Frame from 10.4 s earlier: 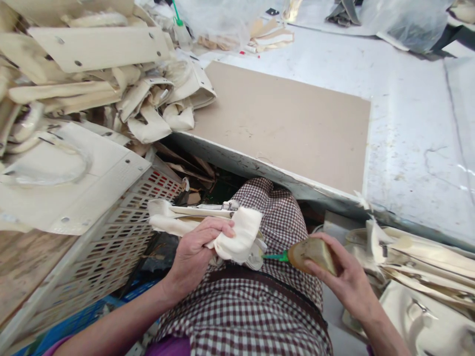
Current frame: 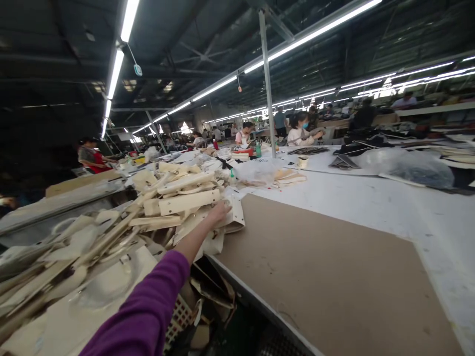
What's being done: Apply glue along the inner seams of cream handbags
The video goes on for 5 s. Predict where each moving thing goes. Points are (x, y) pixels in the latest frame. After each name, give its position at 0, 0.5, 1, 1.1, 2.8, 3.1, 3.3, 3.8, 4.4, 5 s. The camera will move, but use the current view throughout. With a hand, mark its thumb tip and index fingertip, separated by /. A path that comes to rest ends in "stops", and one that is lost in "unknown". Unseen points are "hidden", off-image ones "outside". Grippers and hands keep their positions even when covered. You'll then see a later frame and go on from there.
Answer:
cream handbag: (229, 215) (263, 204) hidden hidden hidden hidden outside outside outside outside
left hand: (232, 208)/(228, 206) (267, 173)/(264, 181) outside unknown

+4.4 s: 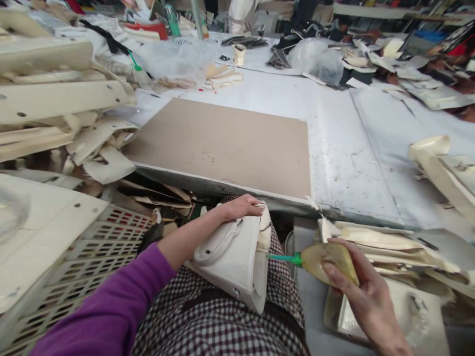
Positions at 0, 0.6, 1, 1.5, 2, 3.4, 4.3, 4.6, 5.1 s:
glue bottle with green nozzle: (327, 264) (329, 287) (331, 269) (331, 265) (331, 282) (362, 279) (313, 252) (305, 247) (305, 250)
cream handbag: (232, 255) (233, 255) (233, 257) (234, 255) (236, 254) (229, 250) (217, 218) stops
left hand: (269, 214)/(258, 217) (269, 217)/(259, 218) (269, 218)/(260, 220) (269, 218)/(257, 219) (269, 217)/(256, 218) (258, 208)/(251, 211) (233, 218)/(240, 220) (236, 215)/(238, 218) (235, 217)/(236, 222)
right hand: (324, 267)/(330, 245) (328, 291)/(326, 262) (329, 272)/(334, 251) (328, 269)/(333, 246) (329, 287)/(325, 259) (370, 280)/(354, 256) (311, 251)/(320, 240) (301, 246)/(311, 237) (300, 248)/(311, 238)

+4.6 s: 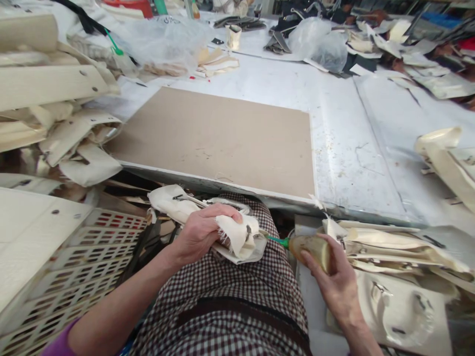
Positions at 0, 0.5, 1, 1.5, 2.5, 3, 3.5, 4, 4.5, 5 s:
glue bottle with green nozzle: (310, 251) (309, 253) (312, 259) (315, 263) (313, 282) (314, 290) (311, 291) (314, 290) (317, 286) (307, 281)
cream handbag: (212, 224) (211, 226) (208, 228) (207, 231) (204, 241) (208, 242) (209, 240) stops
left hand: (235, 222)/(238, 225) (235, 226)/(236, 230) (228, 230)/(232, 231) (228, 237)/(231, 240) (226, 257)/(232, 260) (227, 261)/(233, 264) (229, 258)/(235, 261) (230, 252)/(236, 255) stops
right hand: (306, 250)/(316, 239) (305, 252)/(316, 240) (309, 258)/(317, 245) (313, 259)/(320, 247) (311, 274)/(312, 267) (313, 283)/(315, 274) (312, 283)/(313, 273) (312, 284)/(320, 272) (314, 282)/(322, 273) (305, 281)/(316, 268)

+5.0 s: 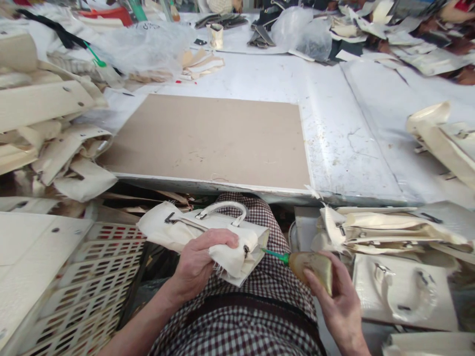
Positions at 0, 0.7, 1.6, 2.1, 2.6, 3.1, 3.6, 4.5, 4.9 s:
glue bottle with green nozzle: (310, 270) (360, 278) (363, 273) (345, 252) (316, 204) (371, 248) (336, 266) (323, 293) (323, 258)
cream handbag: (206, 237) (203, 237) (243, 285) (246, 274) (223, 246) (220, 263) (229, 256) stops
left hand: (228, 248)/(234, 250) (204, 213)/(210, 212) (190, 261)/(194, 240) (244, 278)/(254, 234) (267, 271)/(294, 282) (237, 205)/(240, 208) (248, 207)/(253, 209) (252, 213)/(261, 215) (254, 214)/(262, 214)
right hand: (307, 270)/(318, 256) (385, 276)/(349, 262) (396, 275)/(350, 249) (366, 250)/(322, 232) (344, 202)/(305, 209) (375, 236)/(352, 226) (335, 267)/(339, 246) (320, 296)/(319, 266) (320, 261)/(327, 240)

